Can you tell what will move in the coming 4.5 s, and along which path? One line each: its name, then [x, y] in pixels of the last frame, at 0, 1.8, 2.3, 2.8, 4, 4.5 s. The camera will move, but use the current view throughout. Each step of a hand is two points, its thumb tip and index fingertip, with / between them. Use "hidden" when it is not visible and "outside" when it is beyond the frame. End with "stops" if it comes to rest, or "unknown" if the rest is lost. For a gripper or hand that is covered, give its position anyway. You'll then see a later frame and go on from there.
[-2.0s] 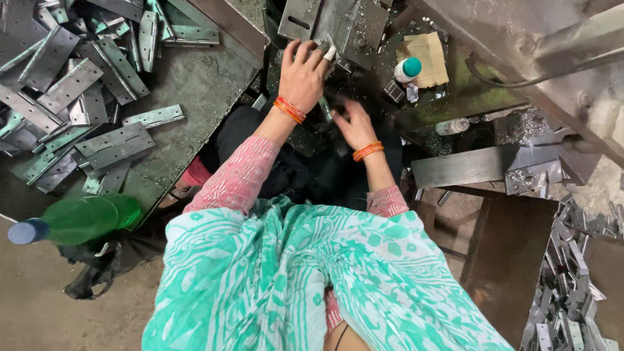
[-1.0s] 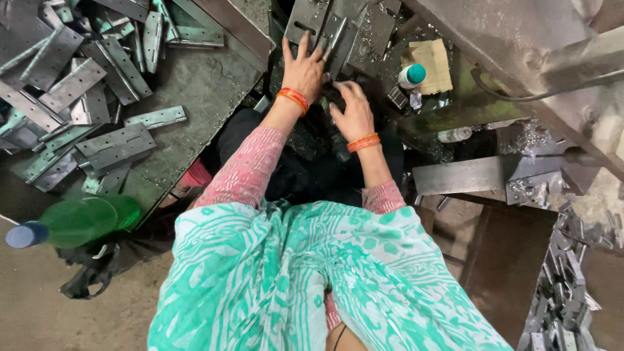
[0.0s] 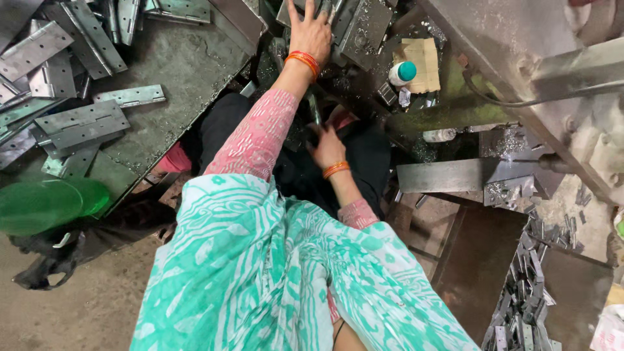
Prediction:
steel hinge: [334, 14] hidden outside outside hidden hidden
steel hinge: [129, 97] [129, 97] [129, 97] [165, 95] [331, 25] [337, 15]
bent metal lever with black grip: [313, 105] [312, 113] [319, 85] [322, 84] [312, 99] [310, 109]
right hand: [307, 143]/[310, 123] [303, 146]/[304, 130] [327, 123]/[329, 108] [333, 123]/[334, 108] [311, 136]/[317, 119] [303, 143]/[306, 122]

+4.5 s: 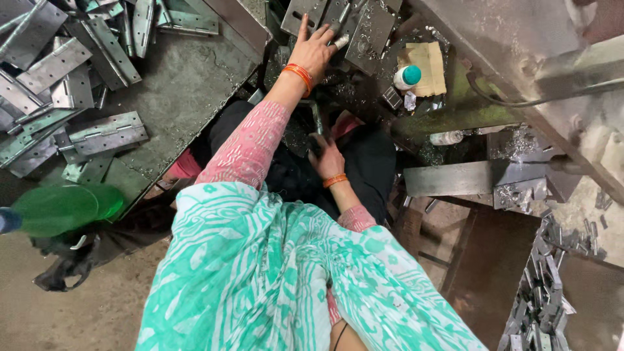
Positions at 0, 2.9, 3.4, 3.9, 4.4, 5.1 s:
steel hinge: [340, 22] [342, 14] [330, 40] [329, 64] [345, 49] [338, 27]
bent metal lever with black grip: [316, 115] [320, 102] [320, 103] [324, 105] [324, 105] [319, 115]
left hand: [326, 60]/[346, 34] [340, 23]/[338, 17] [322, 72]/[322, 61] [328, 71]/[325, 58] [319, 28]/[319, 7] [326, 55]/[329, 35]
right hand: [310, 148]/[312, 128] [318, 135]/[319, 116] [316, 132]/[320, 114] [335, 107]/[341, 92] [359, 67]/[367, 56] [310, 147]/[314, 126]

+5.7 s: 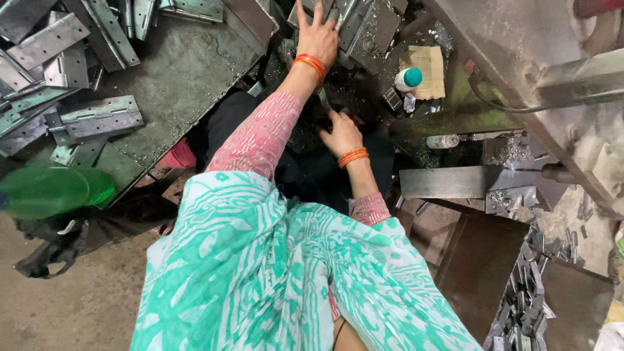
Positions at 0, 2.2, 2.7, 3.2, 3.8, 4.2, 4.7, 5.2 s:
steel hinge: [343, 20] [343, 15] outside outside outside outside hidden hidden
steel hinge: [102, 117] [102, 117] hidden hidden [198, 65] [203, 66] [192, 67] [185, 60]
steel hinge: [79, 152] [79, 152] hidden hidden [152, 114] stops
bent metal lever with black grip: [322, 98] [322, 103] [328, 79] [329, 79] [328, 79] [327, 79] [320, 83] [317, 81]
left hand: [341, 30]/[336, 20] [327, 32]/[331, 9] unknown
right hand: [318, 132]/[325, 115] [316, 137]/[321, 115] [342, 108]/[346, 94] [340, 106]/[344, 92] [338, 107]/[343, 93] [336, 111]/[340, 95] [324, 113]/[327, 96] [315, 105]/[317, 90]

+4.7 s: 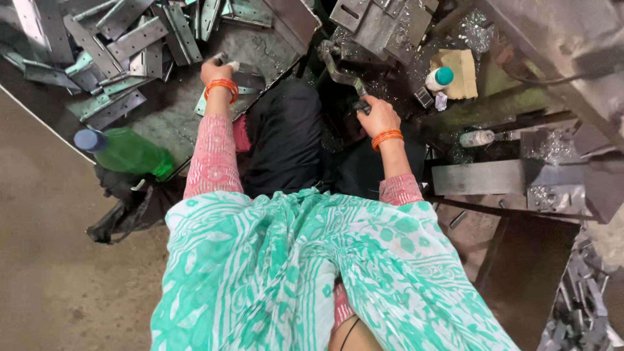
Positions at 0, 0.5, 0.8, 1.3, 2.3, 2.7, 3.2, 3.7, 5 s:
steel hinge: [239, 74] [235, 67] [252, 25] [359, 38] [364, 37] [359, 44] [367, 37] [374, 28] [386, 22]
bent metal lever with black grip: [354, 83] [354, 82] [354, 81] [354, 90] [351, 94] [350, 94] [350, 103] [351, 103] [351, 113]
left hand: [238, 55]/[214, 39] [235, 62]/[228, 43] [249, 34]/[252, 16] [357, 73]/[364, 68] [345, 61]/[361, 44] [343, 63]/[361, 46] [352, 57]/[365, 42] [362, 45]/[367, 35] [379, 33]/[378, 29]
right hand: [357, 110]/[360, 96] [349, 102]/[351, 88] [348, 107]/[350, 93] [343, 121]/[349, 106] [341, 136]/[356, 109] [341, 134]/[356, 107] [337, 148]/[355, 117] [338, 142]/[357, 111] [341, 149]/[347, 128]

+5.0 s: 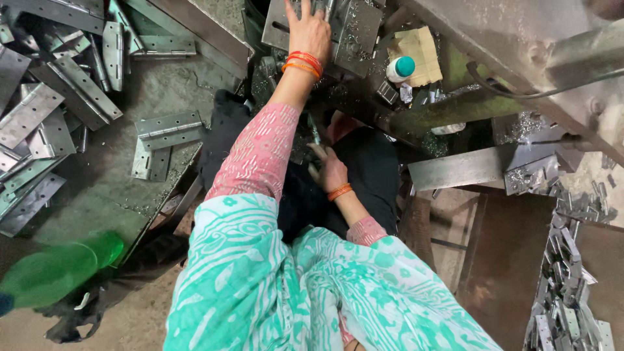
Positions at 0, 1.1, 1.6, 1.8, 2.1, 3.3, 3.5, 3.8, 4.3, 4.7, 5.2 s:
steel hinge: [330, 14] [329, 21] [330, 16] hidden hidden [329, 62] [345, 54] [318, 52] [317, 37] [318, 32] [321, 23]
bent metal lever with black grip: [312, 127] [315, 120] [312, 126] [313, 128] [317, 113] [312, 110] [312, 110] [312, 110] [313, 111] [310, 118] [310, 123]
right hand: [311, 161]/[311, 137] [315, 161]/[315, 139] [308, 162]/[307, 142] [308, 161]/[306, 141] [318, 149]/[322, 130] [329, 87]/[348, 67] [355, 72]/[368, 64] [328, 88]/[328, 66] [315, 151]/[319, 125] [308, 159]/[310, 138] [305, 164]/[306, 140]

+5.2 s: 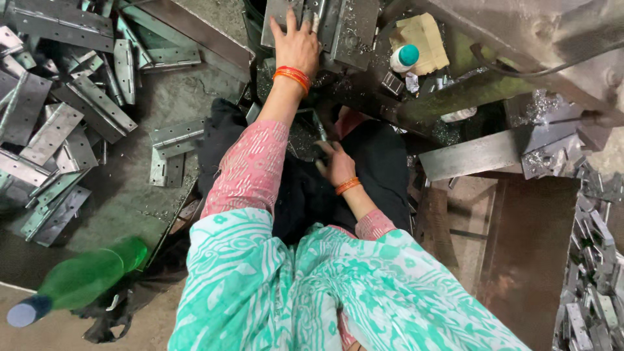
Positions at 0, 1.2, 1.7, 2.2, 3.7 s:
steel hinge: [321, 20] [325, 9] [322, 12] outside hidden
steel hinge: [178, 137] [178, 137] [178, 137] hidden [317, 36]
bent metal lever with black grip: [317, 121] [321, 109] [319, 117] [317, 94] [319, 106]
left hand: [318, 37]/[313, 19] [323, 24]/[319, 6] [316, 20]/[315, 10] unknown
right hand: [315, 161]/[314, 138] [330, 145]/[332, 124] [320, 154]/[319, 131] [337, 117]/[338, 99] [327, 141]/[330, 120]

